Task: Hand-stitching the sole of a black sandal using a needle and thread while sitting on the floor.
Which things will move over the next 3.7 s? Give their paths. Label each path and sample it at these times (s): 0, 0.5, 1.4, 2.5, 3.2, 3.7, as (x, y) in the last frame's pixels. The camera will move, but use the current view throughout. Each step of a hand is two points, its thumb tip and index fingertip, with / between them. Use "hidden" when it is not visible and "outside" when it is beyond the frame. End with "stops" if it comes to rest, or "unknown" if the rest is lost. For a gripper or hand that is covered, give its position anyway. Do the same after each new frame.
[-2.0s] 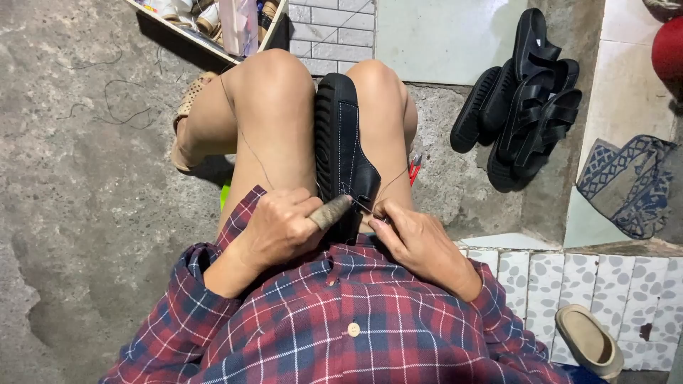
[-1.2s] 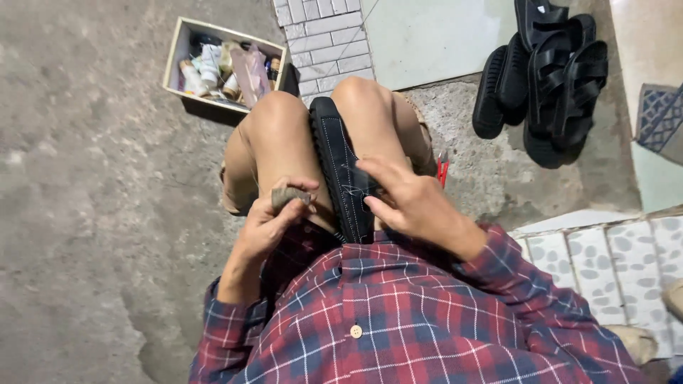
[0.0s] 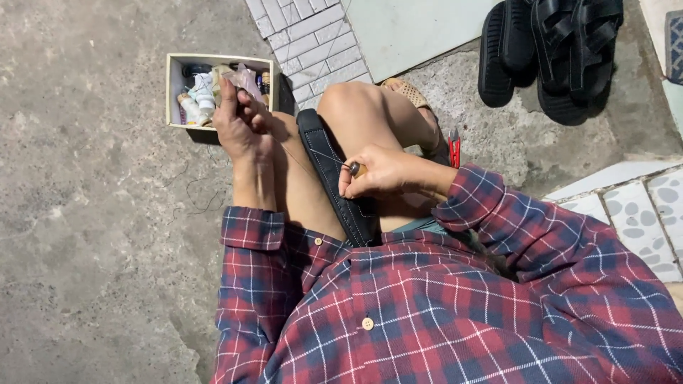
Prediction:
dark sewing thread: (309, 155) (297, 182) (253, 173) (253, 173) (271, 231) (285, 213)
left hand: (216, 80)/(241, 101) (212, 155)/(209, 160) (348, 225)/(311, 156) (352, 227)/(316, 161) (330, 245)/(329, 242) (339, 212)/(326, 209)
right hand: (347, 197)/(342, 193) (362, 184)/(355, 176) (382, 202)/(345, 189) (375, 204)/(344, 198) (374, 200)/(344, 197) (364, 198)/(337, 196)

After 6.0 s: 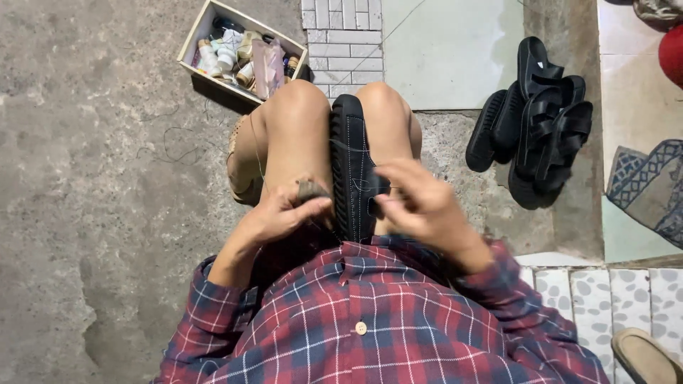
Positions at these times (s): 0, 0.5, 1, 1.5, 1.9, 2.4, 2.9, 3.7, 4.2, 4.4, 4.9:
wooden-handled stitching awl: (384, 188) (386, 185) (383, 162) (372, 169) (364, 174) (361, 174) hidden hidden hidden (355, 169) (389, 198)
dark sewing thread: (347, 179) (355, 159) (346, 152) (304, 158) (251, 145) (251, 145) (251, 145) (268, 179) (273, 174) (337, 173) (361, 176)
left hand: (330, 199)/(329, 202) (308, 102)/(326, 123) (335, 37)/(339, 68) (276, 128)/(258, 111) (346, 207)/(337, 125) (350, 208)/(341, 122) (356, 204)/(342, 122) (327, 202)/(327, 199) (335, 185)/(324, 182) (334, 178)/(319, 177) (322, 170)/(302, 168)
right hand: (388, 194)/(383, 169) (367, 201)/(363, 195) (358, 178)/(359, 179) (430, 165)/(418, 151) (386, 193)/(361, 169) (387, 190)/(359, 169) (386, 188)/(360, 172) (372, 185)/(355, 175) (373, 183)/(351, 171) (380, 186)/(356, 170) (404, 207)/(383, 197)

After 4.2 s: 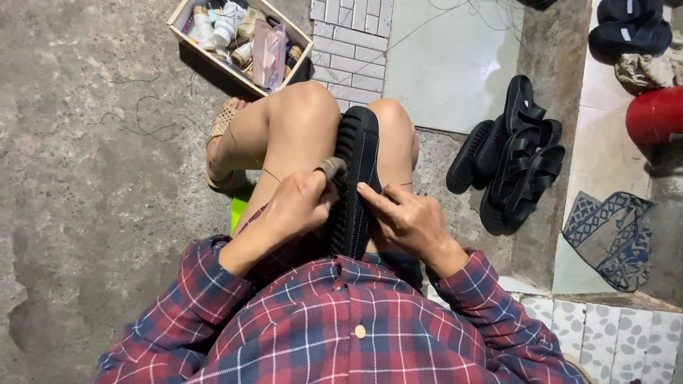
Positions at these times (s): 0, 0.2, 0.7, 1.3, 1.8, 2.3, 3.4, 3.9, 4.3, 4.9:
wooden-handled stitching awl: hidden (360, 186) (392, 222) (386, 216) (389, 211) (393, 206) (381, 189) (377, 184) (367, 187) (367, 186)
dark sewing thread: (271, 176) (342, 188) (364, 194) (367, 202) (371, 198) (363, 197) (352, 151) (314, 168) (249, 126) (249, 126)
left hand: (336, 198)/(325, 194) (340, 194)/(324, 190) (323, 180)/(304, 175) (346, 206)/(345, 208) (342, 207)/(326, 195) (319, 177)/(335, 189) (357, 36)/(353, 73) (275, 60)/(253, 83) (346, 206)/(350, 126) (353, 216)/(357, 130)
right hand: (375, 203)/(356, 187) (383, 208)/(362, 187) (406, 234)/(385, 219) (383, 224)/(383, 213) (425, 235)/(406, 225) (376, 208)/(380, 178) (363, 194)/(364, 198) (385, 195)/(373, 170) (390, 210)/(365, 182) (391, 209)/(363, 181)

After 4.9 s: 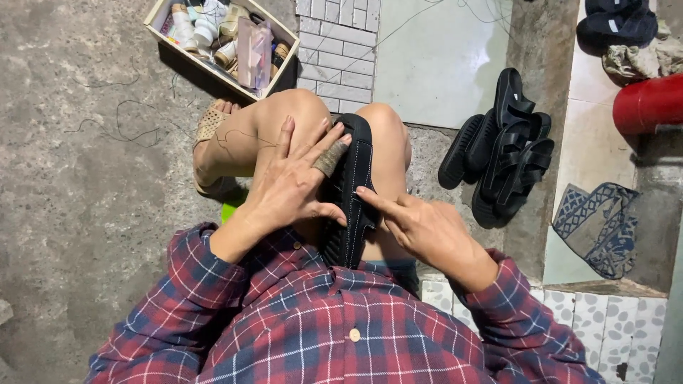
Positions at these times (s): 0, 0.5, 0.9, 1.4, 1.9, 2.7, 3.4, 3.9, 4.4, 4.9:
wooden-handled stitching awl: (362, 195) hidden hidden hidden (353, 190) (401, 205) (405, 208) (444, 211) (381, 216) (379, 195)
dark sewing thread: (240, 137) (240, 137) (240, 137) (259, 188) (334, 190) (382, 197) (372, 207) (355, 199) (356, 192) (356, 149)
left hand: (348, 226)/(350, 138) (349, 221)/(347, 136) (335, 220)/(328, 174) (336, 197)/(343, 191) (333, 201)/(320, 195) (362, 207)/(351, 210) (334, 219)/(334, 218) (321, 215)/(289, 226) (335, 106)/(349, 136) (360, 18)/(355, 51)
right hand: (387, 218)/(357, 190) (375, 208)/(351, 189) (367, 208)/(350, 193) (375, 206)/(355, 194) (379, 210)/(358, 190) (406, 216)/(396, 209) (402, 212)/(393, 210) (428, 221)/(431, 186) (363, 216)/(360, 212) (357, 197)/(361, 203)

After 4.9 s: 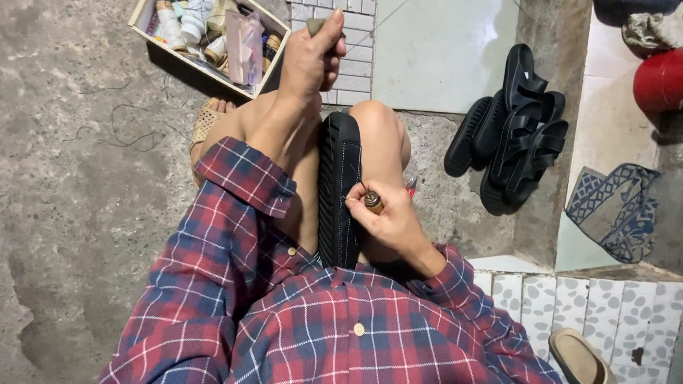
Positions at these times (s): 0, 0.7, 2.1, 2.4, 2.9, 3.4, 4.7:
wooden-handled stitching awl: (371, 199) (358, 194) hidden hidden (402, 206) (396, 211) (411, 212)
dark sewing thread: (344, 155) (244, 123) (240, 194) (251, 185) (354, 196) (364, 200) (347, 197)
left hand: (340, 12)/(338, 48) (330, 218)/(329, 144) (323, 222)/(334, 218) (323, 195)/(307, 194) (322, 192)/(298, 199) (344, 198)/(315, 208) (314, 224)/(278, 230)
right hand: (349, 202)/(353, 209) (380, 217)/(354, 189) (363, 208)/(346, 194) (367, 207)/(346, 193) (423, 225)/(389, 201) (405, 228)/(386, 207) (383, 212)/(395, 189)

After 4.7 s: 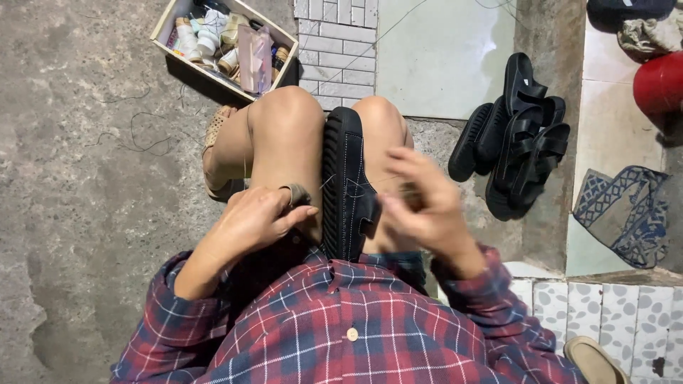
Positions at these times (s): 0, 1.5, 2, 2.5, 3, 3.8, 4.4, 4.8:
wooden-handled stitching awl: (410, 192) (379, 179) hidden hidden hidden hidden (349, 172) (382, 201)
dark sewing thread: (350, 188) (322, 158) (250, 114) (250, 114) (250, 114) (249, 177) (334, 177) (357, 183)
left hand: (318, 210)/(284, 217) (289, 27)/(275, 58) (336, 195)/(336, 122) (345, 204)/(343, 125) (348, 196)/(336, 136) (326, 204)/(333, 198) (333, 180)/(321, 175) (313, 172)/(293, 175)
right hand: (383, 193)/(393, 169) (366, 183)/(361, 171) (382, 197)/(354, 171) (388, 196)/(355, 172) (368, 184)/(346, 170) (369, 188)/(351, 177) (377, 191)/(352, 173) (408, 215)/(381, 197)

